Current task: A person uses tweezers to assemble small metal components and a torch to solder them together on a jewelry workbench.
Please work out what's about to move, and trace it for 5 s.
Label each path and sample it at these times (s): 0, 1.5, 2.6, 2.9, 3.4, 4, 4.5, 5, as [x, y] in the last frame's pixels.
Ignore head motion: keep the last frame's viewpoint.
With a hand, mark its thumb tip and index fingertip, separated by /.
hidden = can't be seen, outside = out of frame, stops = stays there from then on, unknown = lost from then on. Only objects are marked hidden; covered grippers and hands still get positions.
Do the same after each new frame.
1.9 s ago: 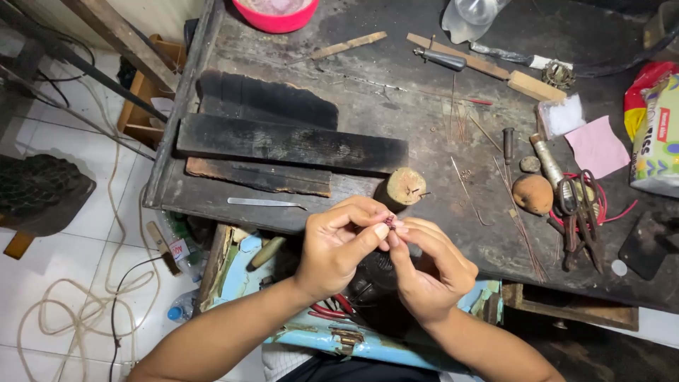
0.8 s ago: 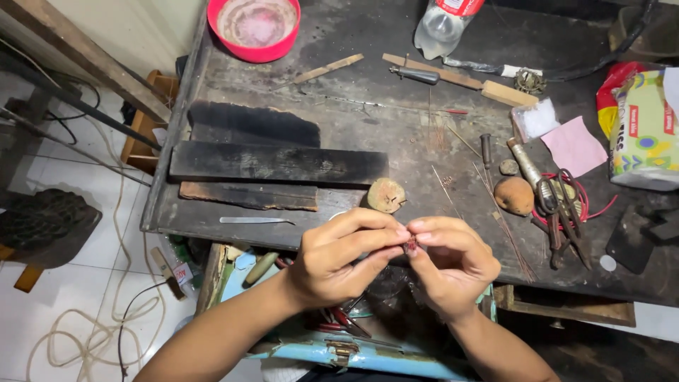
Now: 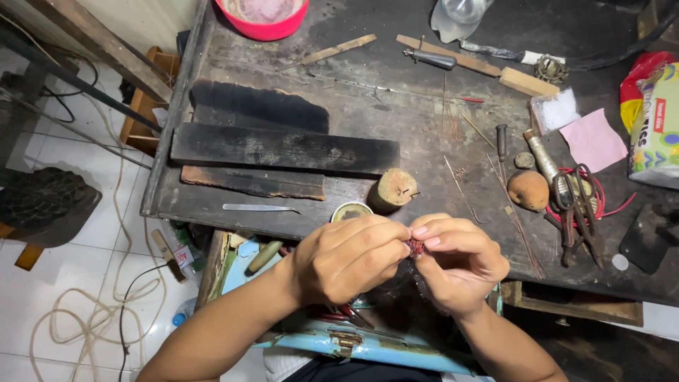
small reddish metal jewelry piece: [415, 246] [413, 246] [461, 190] [458, 189] [459, 188] [456, 179] stops
left hand: [403, 248]/[402, 243] [397, 248]/[413, 241] [398, 221]/[398, 219] [395, 217]/[395, 215] [393, 212]/[392, 210] stops
right hand: [414, 254]/[434, 245] [403, 246]/[421, 250] [453, 187]/[501, 184] [454, 188]/[498, 182] [452, 189]/[500, 180] [450, 181]/[477, 182] [456, 175]/[503, 165] [449, 179]/[499, 168]

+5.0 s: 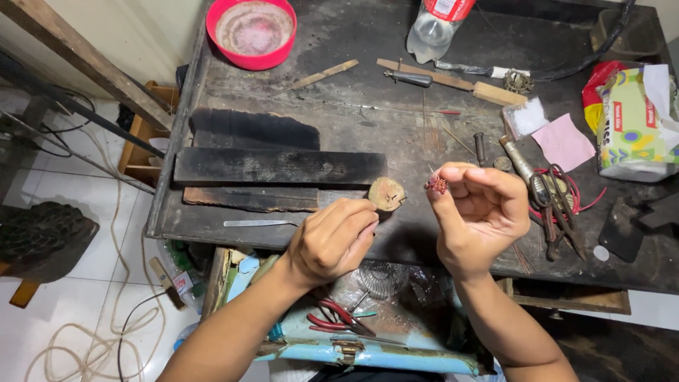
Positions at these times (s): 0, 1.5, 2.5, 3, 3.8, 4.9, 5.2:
small reddish metal jewelry piece: [436, 186] [436, 208] [398, 245] [397, 249] [396, 248] [365, 204] [354, 196]
left hand: [376, 219]/[377, 216] [379, 221]/[379, 220] [384, 246]/[388, 244] [382, 248]/[388, 246] [382, 250]/[390, 244] [365, 218]/[361, 196] [355, 209]/[351, 189]
right hand: [430, 188]/[473, 176] [430, 209]/[460, 200] [394, 251]/[411, 245] [394, 254]/[407, 253] [392, 249]/[406, 253] [461, 197]/[460, 190] [459, 193]/[458, 189]

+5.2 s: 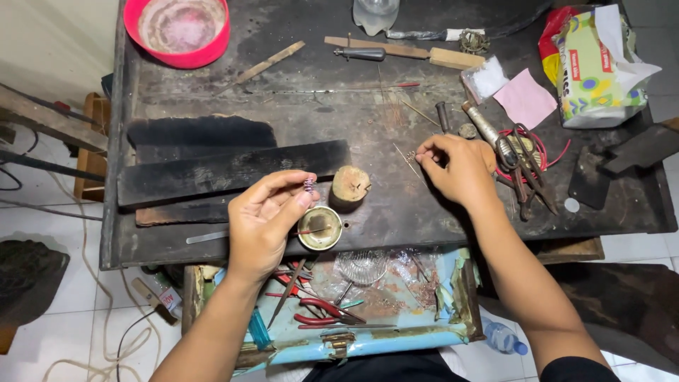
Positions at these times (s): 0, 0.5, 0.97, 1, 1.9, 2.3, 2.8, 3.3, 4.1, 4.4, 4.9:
small reddish metal jewelry piece: [309, 185] [309, 184] [309, 184] [309, 184] [319, 197] [330, 205] [332, 206] [331, 206] [327, 205] [327, 207] [344, 225]
left hand: [311, 198]/[305, 177] [310, 195]/[305, 175] [311, 195]/[305, 175] [311, 194]/[306, 175] [322, 207]/[318, 187] [326, 221]/[328, 200] [329, 220]/[330, 200] [327, 219]/[328, 199] [324, 218]/[326, 197] [325, 223]/[322, 196] [341, 238]/[338, 218]
right hand: [425, 161]/[423, 157] [425, 158]/[422, 154] [423, 159]/[423, 154] [423, 159]/[423, 154] [371, 208]/[369, 204] [377, 236]/[376, 225] [387, 243]/[398, 220] [393, 248]/[399, 225] [387, 249]/[386, 239] [381, 248]/[381, 242] [370, 235]/[366, 228]

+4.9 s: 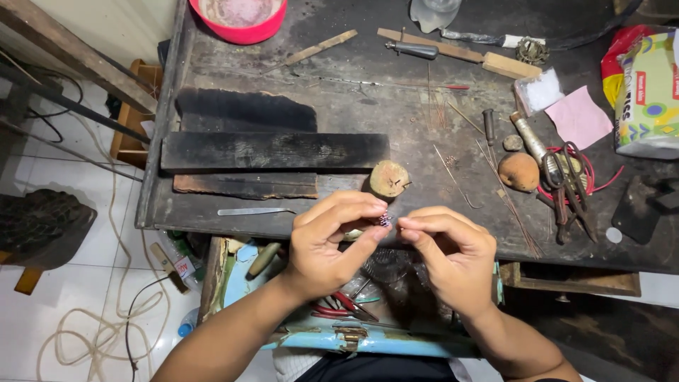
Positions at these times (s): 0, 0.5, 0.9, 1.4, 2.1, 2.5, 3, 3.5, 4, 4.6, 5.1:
left hand: [380, 233]/[380, 212] [388, 226]/[388, 216] [387, 222]/[388, 217] [387, 224]/[387, 219] [382, 222]/[383, 215] [381, 221]/[382, 214] [381, 222]/[381, 215] [382, 222]/[384, 215] [383, 220]/[383, 215] [385, 224]/[385, 221] [375, 220]/[376, 215]
right hand: [406, 233]/[404, 227] [397, 222]/[396, 226] [397, 223]/[397, 227] [394, 223]/[395, 228] [387, 228]/[386, 226] [394, 221]/[391, 223] [389, 222]/[389, 225] [390, 227]/[390, 226] [391, 227]/[394, 224] [390, 231]/[394, 229] [390, 225]/[393, 225]

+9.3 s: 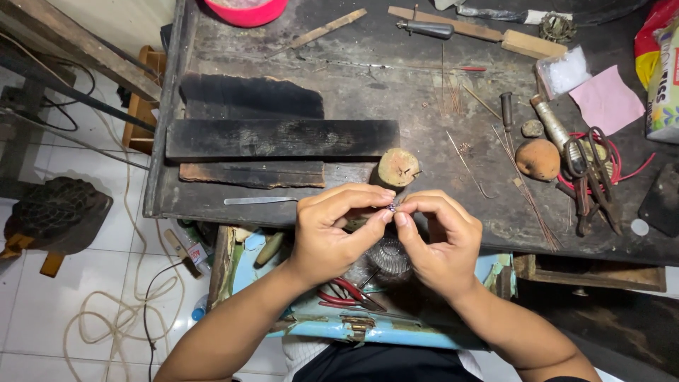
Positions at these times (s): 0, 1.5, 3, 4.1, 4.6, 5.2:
small reddish metal jewelry piece: [392, 207] [390, 207] [389, 206] [357, 176] [380, 216] [399, 245]
left hand: [391, 209]/[389, 204] [389, 208]/[389, 204] [389, 208]/[388, 205] [348, 182]/[348, 172] [370, 226]/[371, 211] [385, 252]/[385, 242]
right hand: [396, 209]/[400, 212] [397, 210]/[399, 213] [398, 212]/[398, 214] [404, 241]/[401, 234] [415, 249]/[420, 244] [411, 260]/[416, 254]

